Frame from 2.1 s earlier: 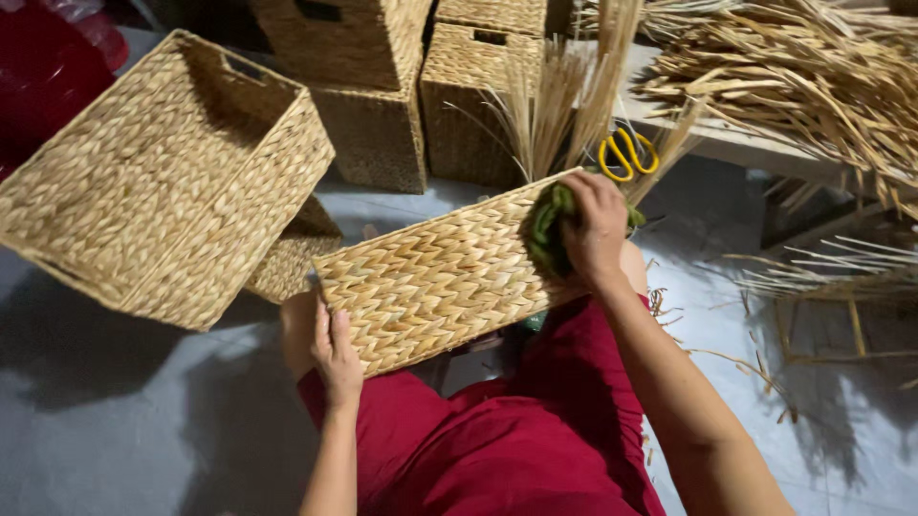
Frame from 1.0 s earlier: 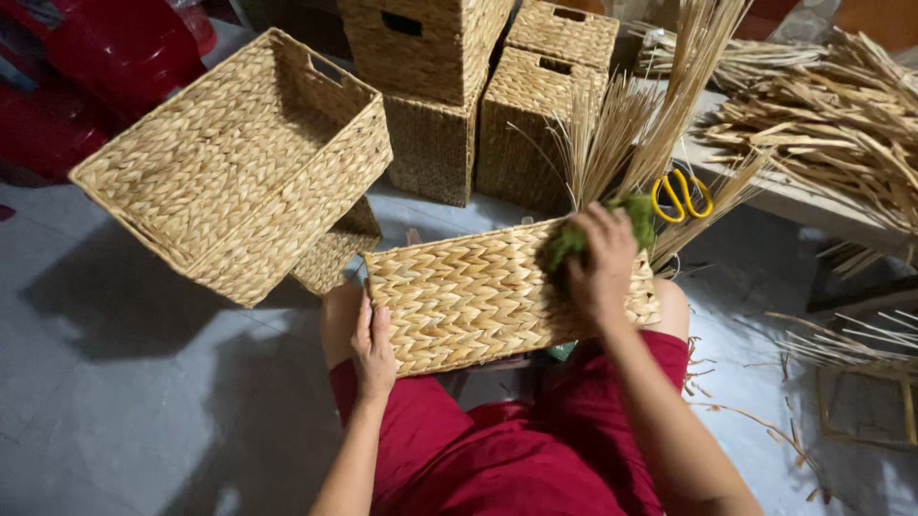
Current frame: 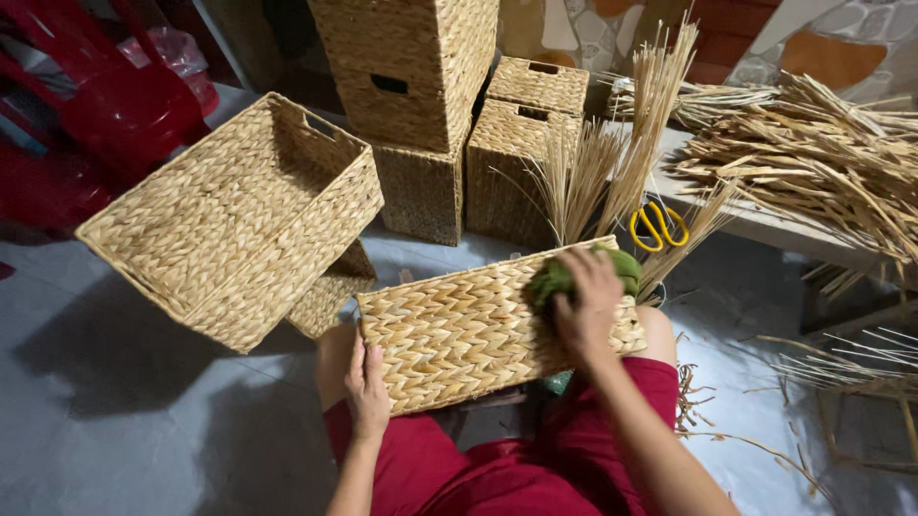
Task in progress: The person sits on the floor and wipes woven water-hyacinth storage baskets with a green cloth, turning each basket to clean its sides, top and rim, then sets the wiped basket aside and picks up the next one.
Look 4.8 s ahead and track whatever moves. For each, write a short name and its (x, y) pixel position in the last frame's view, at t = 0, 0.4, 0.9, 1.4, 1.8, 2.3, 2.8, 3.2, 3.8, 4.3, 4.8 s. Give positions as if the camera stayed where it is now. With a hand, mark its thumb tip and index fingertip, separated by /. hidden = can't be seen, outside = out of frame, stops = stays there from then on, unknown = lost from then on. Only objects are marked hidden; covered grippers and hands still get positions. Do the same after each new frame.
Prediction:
woven water-hyacinth basket: (501, 325) (483, 317) (493, 307) (473, 306) (487, 299) (476, 299) (472, 298) (439, 293) (447, 304) (452, 309) (513, 299)
green cloth: (574, 280) (439, 292) (566, 263) (429, 301) (568, 280) (416, 341) (560, 310) (445, 317) (640, 336) (679, 328) (649, 302)
left hand: (373, 348)/(366, 326) (358, 341)/(351, 319) (371, 329)/(363, 307) (351, 328)/(344, 308) (369, 321)/(360, 300) (352, 326)/(343, 306) (352, 323)/(341, 301) (316, 305)/(290, 274) (560, 219)/(549, 212) (548, 204)/(542, 220) (399, 233)/(401, 257)
right hand: (560, 295)/(562, 254) (419, 330)/(392, 301) (569, 268)/(567, 231) (426, 333)/(395, 317) (569, 295)/(558, 259) (416, 386)/(387, 370) (550, 338)/(536, 295) (432, 360)/(408, 334) (657, 339)/(662, 308) (718, 337)/(701, 308) (661, 310)/(648, 273)

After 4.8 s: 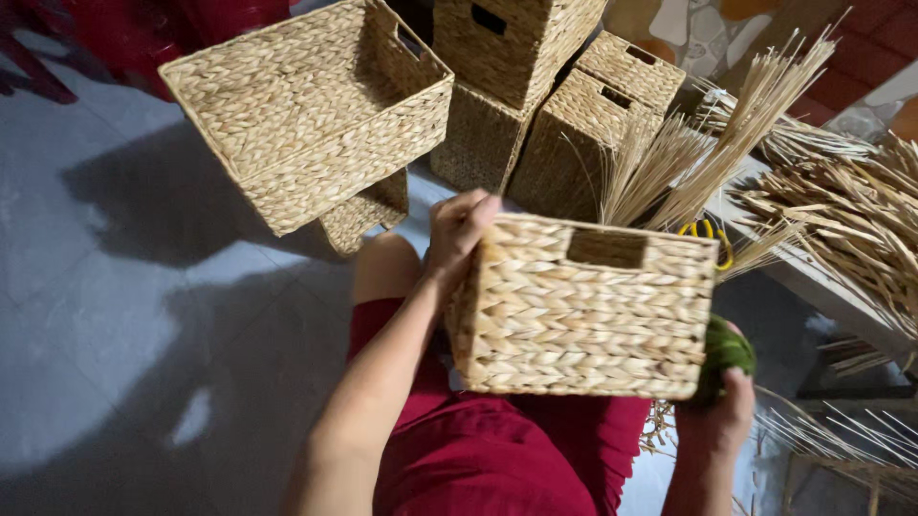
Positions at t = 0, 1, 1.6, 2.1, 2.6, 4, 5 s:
woven water-hyacinth basket: (582, 310) (580, 305) (575, 293) (593, 298) (569, 303) (571, 305) (575, 296)
green cloth: (724, 358) (667, 280) (517, 279) (678, 260) (543, 239) (681, 260) (672, 302)
left hand: (489, 204)/(479, 228) (467, 207)/(467, 234) (464, 216)/(471, 243) (483, 213)/(491, 226) (449, 214)/(466, 227) (458, 221)/(465, 236) (466, 208)/(472, 234)
right hand: (739, 372)/(730, 327) (623, 308)/(616, 278) (464, 345)/(439, 305) (631, 284)/(636, 246) (495, 272)/(479, 236) (670, 279)/(678, 245) (606, 334)/(601, 307)

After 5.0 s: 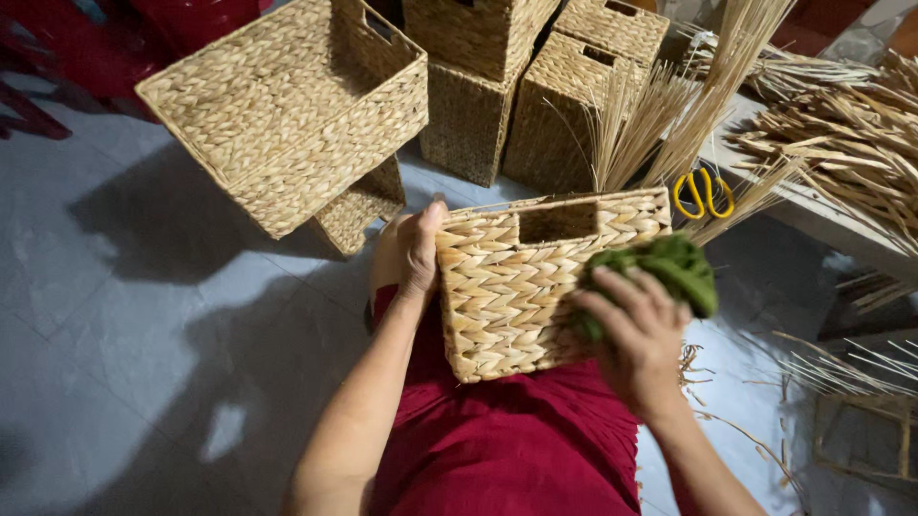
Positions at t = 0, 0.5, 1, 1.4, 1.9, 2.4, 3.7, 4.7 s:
woven water-hyacinth basket: (556, 284) (555, 277) (554, 280) (540, 271) (549, 279) (545, 275) (560, 280) (569, 278)
green cloth: (653, 281) (503, 323) (623, 299) (491, 305) (638, 277) (493, 310) (593, 308) (628, 292)
left hand: (433, 208)/(445, 233) (424, 210)/(441, 231) (425, 203)/(446, 229) (406, 203)/(424, 233) (425, 205)/(444, 235) (414, 207)/(432, 232) (431, 212)/(446, 229) (448, 211)/(455, 234)
right hand: (589, 321)/(579, 295) (496, 393)/(468, 372) (575, 356)/(564, 323) (466, 384)/(437, 356) (585, 317)/(578, 292) (477, 382)/(447, 354) (592, 334)/(590, 317) (619, 319)/(619, 301)

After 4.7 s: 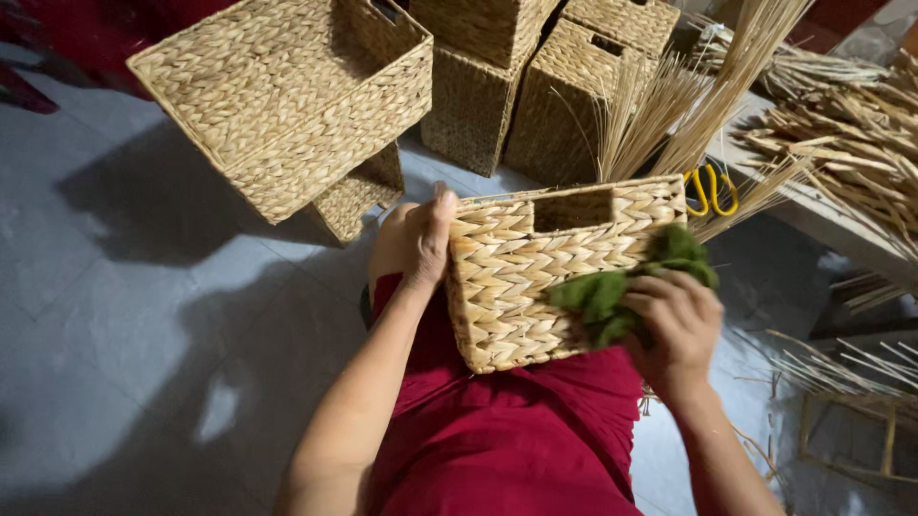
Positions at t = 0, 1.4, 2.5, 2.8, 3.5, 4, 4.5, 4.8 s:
woven water-hyacinth basket: (569, 272) (548, 270) (541, 278) (521, 277) (534, 274) (529, 274) (535, 273) (525, 277)
green cloth: (631, 290) (672, 269) (723, 290) (682, 291) (566, 203) (540, 236) (460, 242) (492, 241)
left hand: (445, 198)/(452, 223) (642, 188)/(621, 174) (391, 152)/(399, 189) (383, 180)/(413, 202) (412, 202)/(418, 216) (406, 200)/(417, 211) (410, 196)/(420, 212) (402, 202)/(411, 214)
right hand: (620, 317)/(621, 299) (688, 281)/(695, 262) (716, 297)/(707, 277) (682, 290)/(675, 277) (570, 226)/(566, 203) (564, 271)/(556, 234) (440, 302)/(415, 266) (506, 272)/(501, 242)

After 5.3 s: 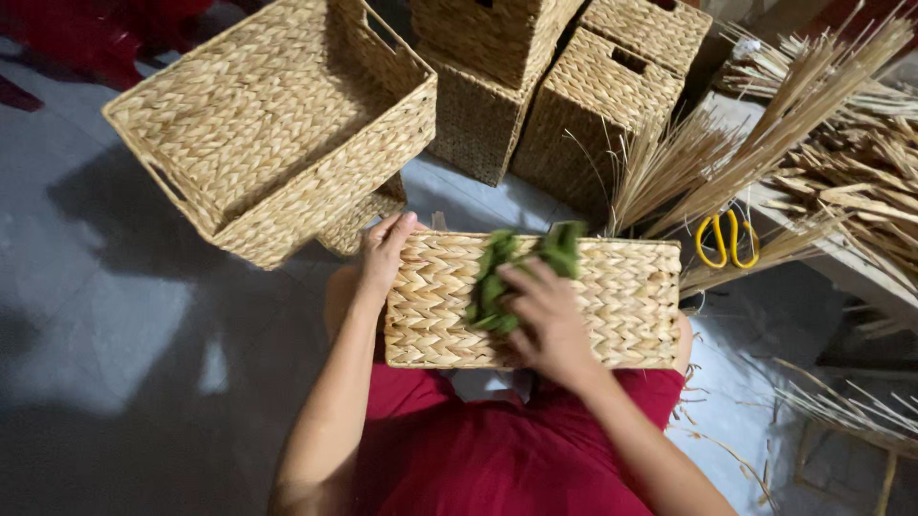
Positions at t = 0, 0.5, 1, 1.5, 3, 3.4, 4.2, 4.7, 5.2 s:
green cloth: (519, 274) (531, 287) (513, 297) (584, 308) (481, 258) (565, 250) (464, 268) (628, 274) (439, 303)
right hand: (517, 330)/(512, 310) (545, 333)/(537, 310) (506, 356)/(499, 331) (598, 358)/(597, 328) (464, 311)/(454, 276) (574, 284)/(572, 259) (450, 335)/(437, 299) (616, 316)/(615, 283) (436, 378)/(410, 353)

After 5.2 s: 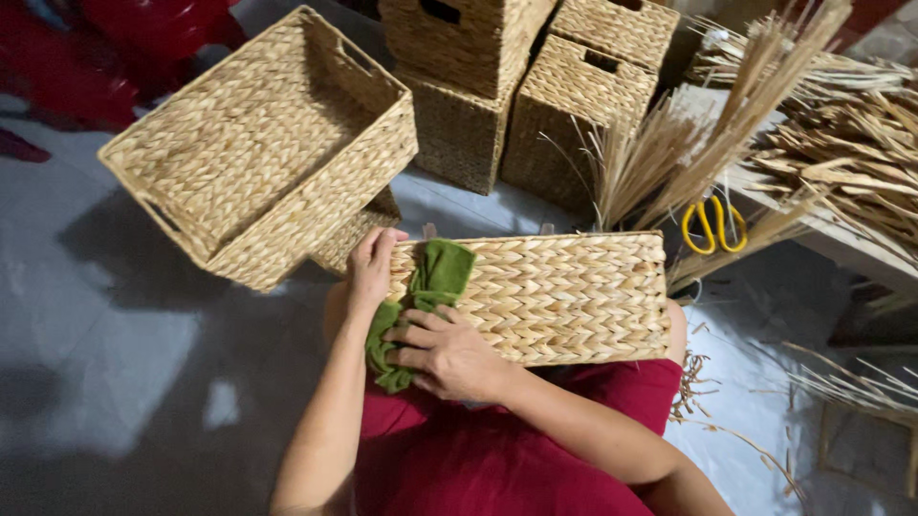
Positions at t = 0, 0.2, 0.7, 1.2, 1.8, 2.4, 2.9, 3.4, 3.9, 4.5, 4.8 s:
green cloth: (419, 308) (444, 325) (564, 312) (432, 325) (545, 304) (504, 314) (526, 299) (506, 283) (543, 268) (584, 255) (583, 256)
right hand: (421, 382)/(392, 359) (477, 375)/(458, 355) (563, 360)/(550, 334) (456, 379)/(430, 356) (540, 353)/(525, 323) (532, 355)/(517, 327) (505, 358)/(501, 314) (534, 308)/(517, 288) (523, 298)/(507, 272) (600, 286)/(586, 258) (557, 296)/(551, 264)

